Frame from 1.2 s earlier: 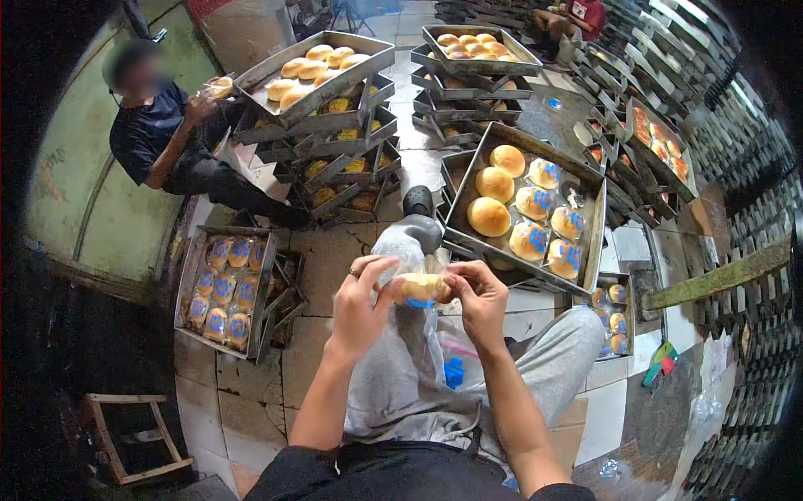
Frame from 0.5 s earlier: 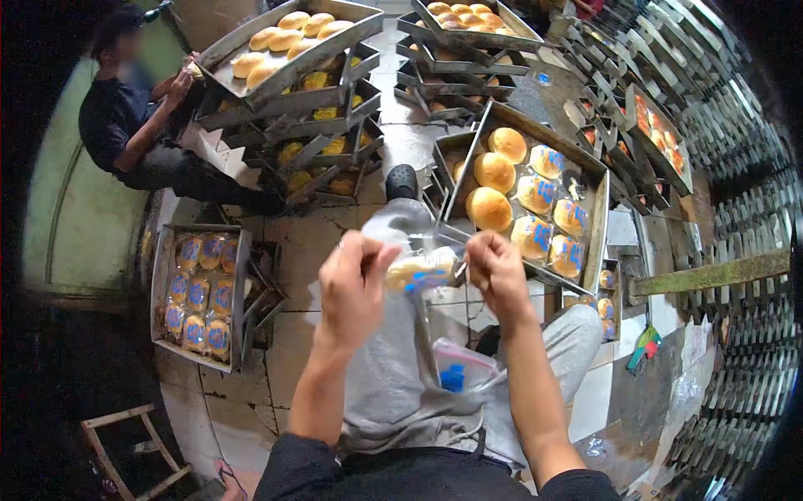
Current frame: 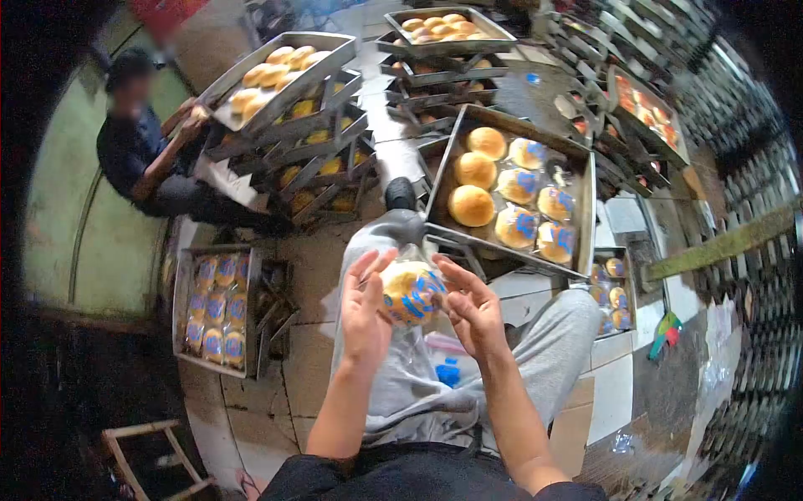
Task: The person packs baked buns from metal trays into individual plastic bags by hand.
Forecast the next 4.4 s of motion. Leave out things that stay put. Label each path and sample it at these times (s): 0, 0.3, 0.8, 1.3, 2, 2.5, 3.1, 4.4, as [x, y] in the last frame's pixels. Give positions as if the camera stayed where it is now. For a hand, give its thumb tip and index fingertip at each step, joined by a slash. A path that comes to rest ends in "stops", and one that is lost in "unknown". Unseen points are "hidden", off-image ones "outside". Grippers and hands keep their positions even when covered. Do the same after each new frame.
bun in a clear bag with blue print: [412, 292] [508, 226] [517, 227] stops
round golden bun: [470, 205] [470, 205] [470, 205] [470, 205] [470, 205] [464, 208] [538, 269] [393, 301]
clear plastic bag with blue print: hidden hidden hidden [450, 368] [476, 263] [401, 220] [400, 227] [392, 303]
left hand: [371, 274]/[371, 248] [441, 244]/[443, 238] [453, 327]/[453, 316] [456, 359]/[451, 337] [462, 247]/[469, 245] [387, 207]/[404, 206] [379, 211]/[406, 209] [373, 321]/[371, 321]
right hand: [448, 298]/[442, 268] [527, 220]/[523, 209] [449, 367]/[455, 361] [470, 354]/[467, 354] [438, 317]/[461, 262] [450, 204]/[448, 190] [570, 284]/[544, 253] [422, 298]/[421, 292]

